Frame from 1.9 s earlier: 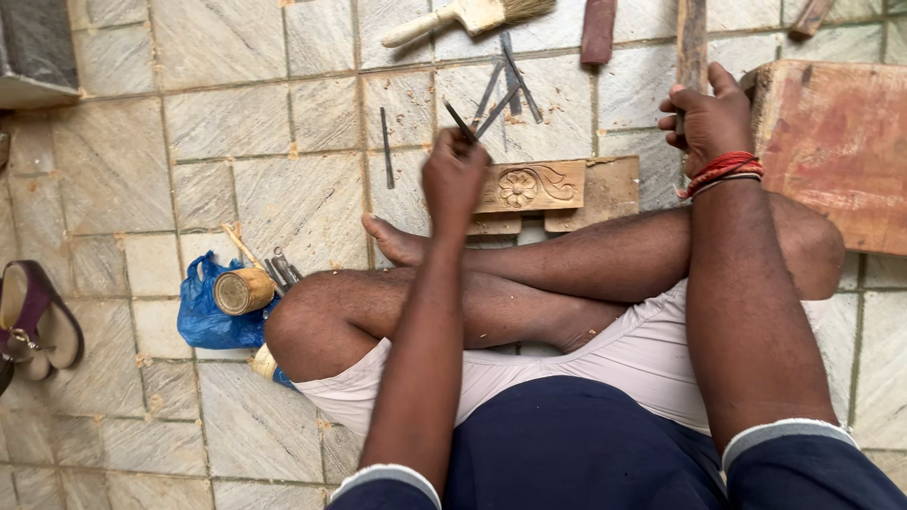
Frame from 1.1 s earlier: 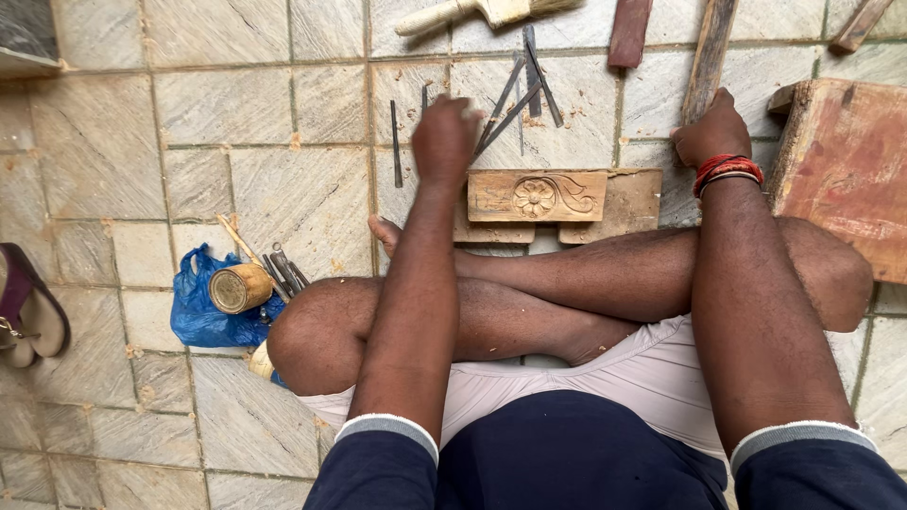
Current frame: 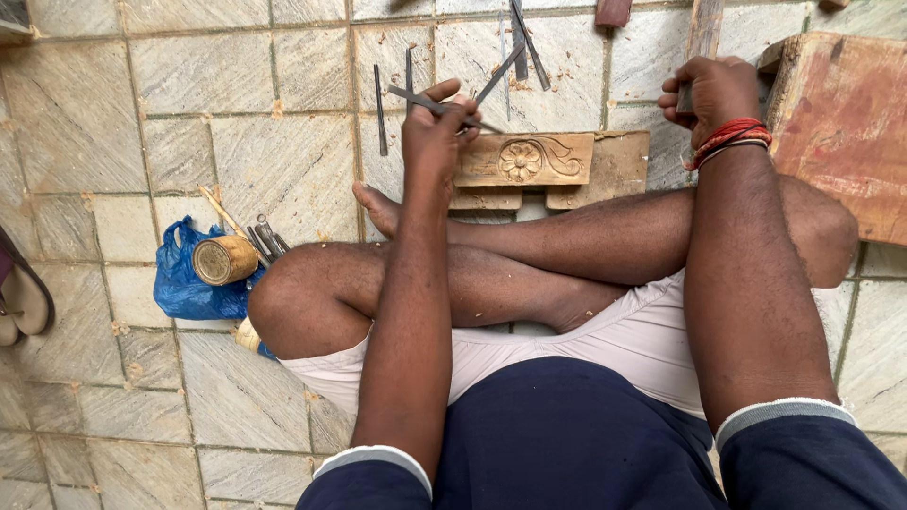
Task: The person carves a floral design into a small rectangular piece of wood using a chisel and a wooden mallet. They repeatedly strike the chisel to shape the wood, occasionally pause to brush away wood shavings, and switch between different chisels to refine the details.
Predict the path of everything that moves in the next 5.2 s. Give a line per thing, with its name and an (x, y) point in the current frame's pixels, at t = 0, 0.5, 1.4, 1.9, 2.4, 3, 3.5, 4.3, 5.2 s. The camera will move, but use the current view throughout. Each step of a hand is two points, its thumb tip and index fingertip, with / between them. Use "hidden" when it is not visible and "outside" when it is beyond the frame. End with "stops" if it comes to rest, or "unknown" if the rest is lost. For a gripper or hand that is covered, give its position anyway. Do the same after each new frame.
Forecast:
flat wooden mallet stick: (704, 35) (707, 43) (555, 59) (462, 148) (433, 122) (764, 18) outside outside outside
flat steel chisel: (442, 108) (485, 158) (492, 159) hidden hidden (412, 82) (355, 88) (362, 129) (362, 129)
long steel chisel: (497, 75) (497, 75) (497, 75) (497, 75) (497, 75) (497, 75) (497, 75) (497, 75) (472, 48)
left hand: (464, 106)/(459, 87) (495, 157)/(489, 149) (505, 158)/(492, 154) (514, 162)/(500, 150) (518, 155)/(507, 144) (420, 87)/(382, 52) (361, 115)/(356, 110) (463, 93)/(460, 86) (458, 84)/(449, 85)
right hand: (691, 70)/(693, 65) (685, 63)/(687, 61) (600, 106)/(588, 83) (522, 175)/(486, 128) (558, 173)/(530, 120) (732, 40)/(740, 37) (700, 57)/(715, 65) (675, 85)/(745, 59) (661, 91)/(728, 62)

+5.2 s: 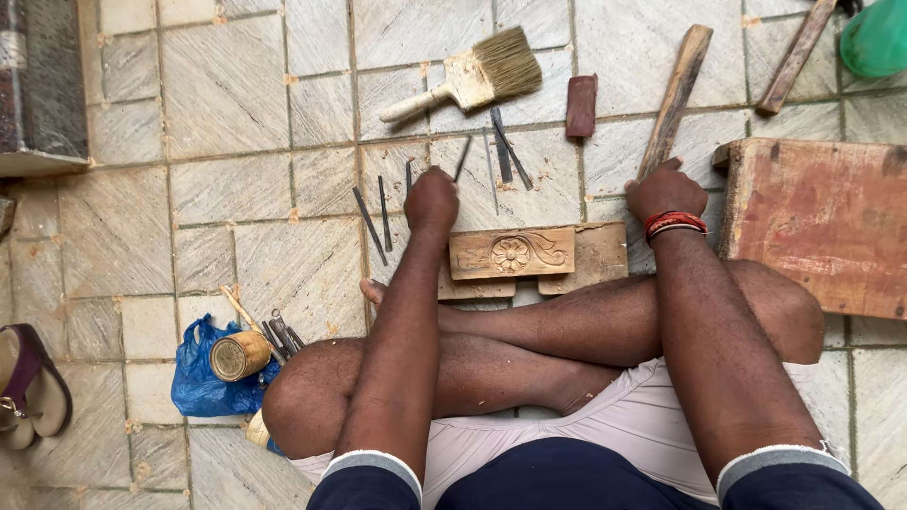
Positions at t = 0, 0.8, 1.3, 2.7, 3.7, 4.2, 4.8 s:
flat wooden mallet stick: (675, 102) (676, 99) (683, 119) (514, 184) (615, 146) (646, 153) (633, 156)
long steel chisel: (462, 160) (439, 178) stops
thin steel chisel: (490, 173) (471, 155) (487, 197) (517, 212) (492, 210) (478, 261) (477, 260)
left hand: (453, 185)/(446, 186) (478, 182)/(465, 190) (504, 212)/(489, 191) (520, 232)/(521, 226) (501, 224)/(502, 218) (502, 261)/(498, 258) (500, 253)/(492, 258)
right hand: (631, 185)/(686, 160) (632, 185)/(684, 161) (653, 164)/(662, 173) (568, 223)/(559, 195) (647, 193)/(648, 164) (656, 184)/(663, 154) (644, 188)/(652, 160)

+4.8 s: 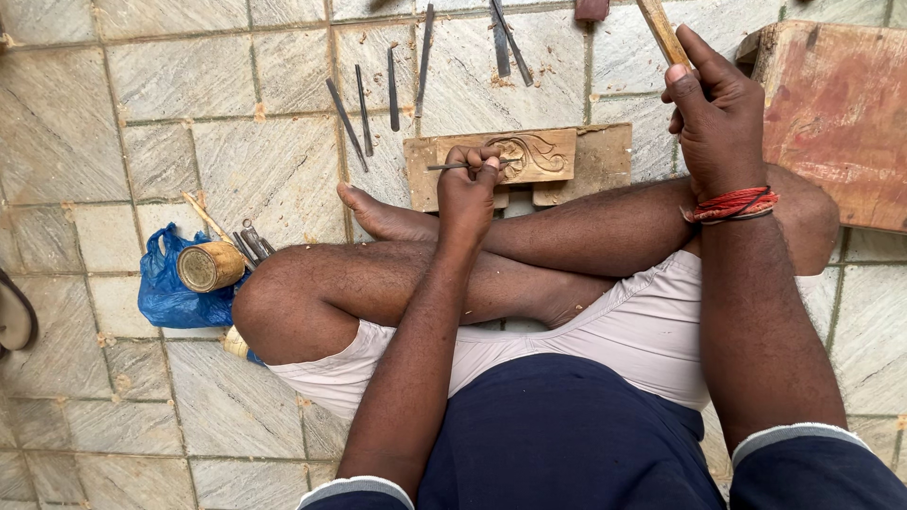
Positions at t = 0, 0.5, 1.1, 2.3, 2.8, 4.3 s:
flat wooden mallet stick: (660, 28) (505, 62) (449, 133) (451, 91) (457, 125) (592, 81)
thin steel chisel: (468, 166) (489, 156) hidden hidden hidden (485, 145)
left hand: (493, 158)/(484, 163) (507, 163)/(508, 160) (508, 176)/(505, 174) (508, 165)/(483, 134) (508, 177)/(504, 175) (507, 158)/(508, 153)
right hand: (670, 70)/(682, 35) (600, 150)/(597, 118) (562, 202)/(541, 156) (590, 202)/(598, 138) (571, 202)/(558, 154) (626, 149)/(647, 101)

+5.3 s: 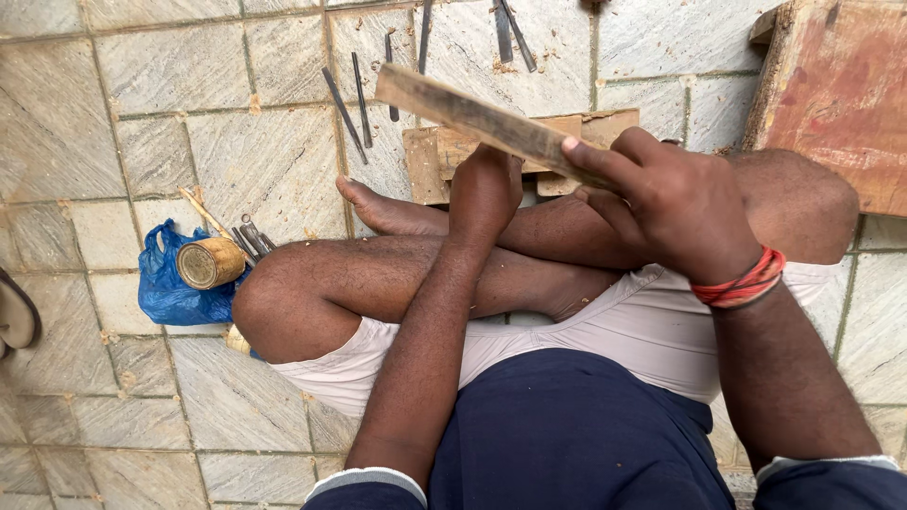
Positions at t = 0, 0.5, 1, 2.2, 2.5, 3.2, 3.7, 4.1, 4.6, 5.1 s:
flat wooden mallet stick: (489, 125) (504, 83) (501, 105) (367, 166) (410, 156) (350, 138) (389, 149) (385, 155) (408, 125) outside
thin steel chisel: (490, 125) (493, 121) hidden hidden hidden (449, 145) (482, 158) (473, 150) (463, 141) (458, 77)
left hand: (512, 157)/(507, 141) (515, 149)/(509, 139) (504, 157)/(500, 154) (495, 164)/(491, 168) (492, 166)/(490, 168) (498, 143)/(488, 141) (497, 157)/(484, 171) (499, 157)/(484, 165) (501, 158)/(484, 156) (486, 104)/(471, 82)
right hand: (584, 194)/(583, 145) (587, 183)/(591, 119) (589, 185)/(591, 128) (504, 200)/(465, 152) (511, 168)/(469, 141) (494, 166)/(464, 125) (511, 180)/(477, 137) (503, 188)/(468, 142) (507, 157)/(490, 118) outside

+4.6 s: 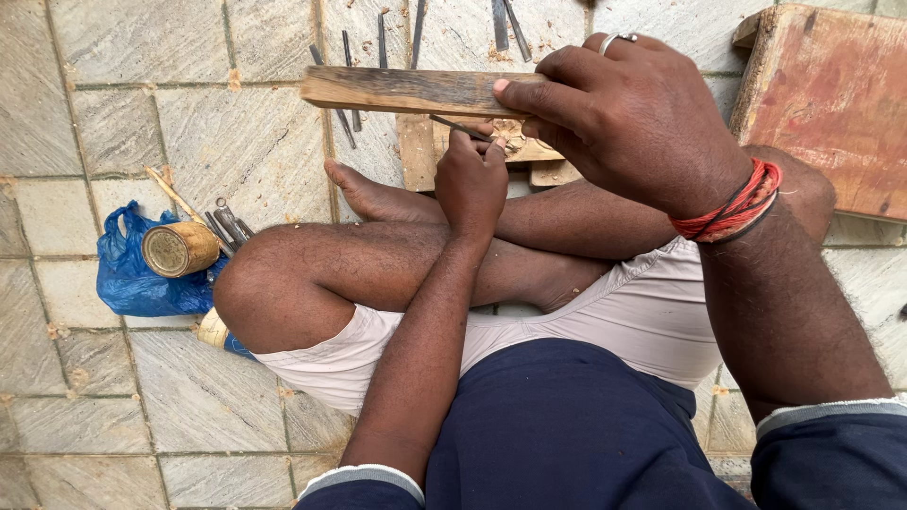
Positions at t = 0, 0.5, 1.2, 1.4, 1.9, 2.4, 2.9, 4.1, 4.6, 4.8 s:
flat wooden mallet stick: (432, 92) outside outside outside outside stops
white-handled paintbrush: hidden outside outside outside outside (508, 108) (486, 130) (560, 135) (535, 134) (545, 113)
thin steel chisel: (462, 129) (463, 63) (502, 64) stops
left hand: (498, 148)/(481, 146) (489, 91)/(475, 69) (447, 7)/outside outside outside (476, 90)/(451, 9) (396, 70)/(392, 38) (298, 36)/(310, 4) (310, 36)/(322, 5) (309, 36)/(321, 3)
right hand: (527, 130)/(511, 91) (733, 2)/outside (658, 46)/outside (658, 40)/(716, 3) (585, 14)/outside (517, 143)/(526, 108) (521, 144)/(536, 115) (559, 157)/(582, 129) (529, 144)/(545, 134) (539, 134)/(554, 109)

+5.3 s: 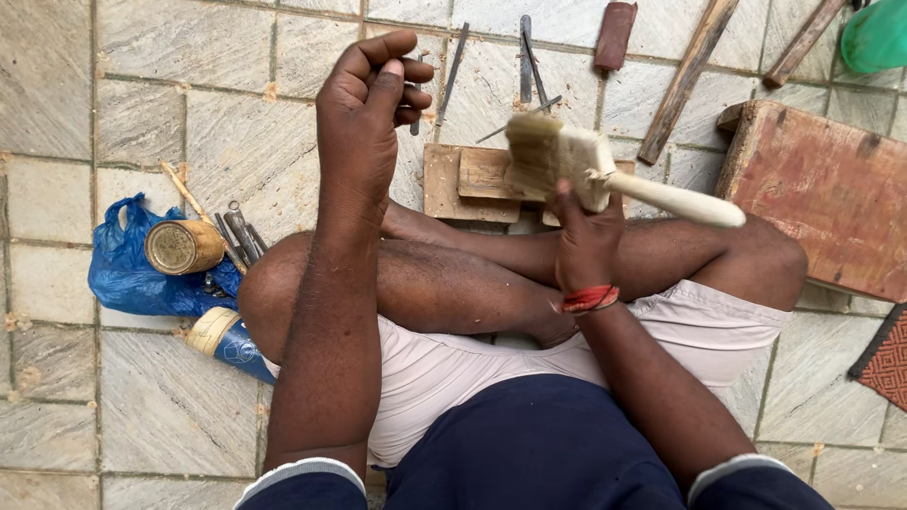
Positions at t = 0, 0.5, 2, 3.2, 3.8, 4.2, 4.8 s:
white-handled paintbrush: (584, 167) (583, 184) (732, 61) (655, 31) stops
left hand: (394, 68)/(410, 43) (396, 68)/(409, 44) (399, 75)/(412, 54) (444, 196)/(420, 211) (424, 179)/(419, 171) (407, 129)/(402, 119) (369, 114)/(364, 104)
right hand: (561, 188)/(571, 176) (563, 195)/(576, 181) (713, 80)/(745, 75) (602, 166)/(608, 147) (592, 217)/(594, 210) (660, 127)/(668, 127) (637, 133)/(694, 108)

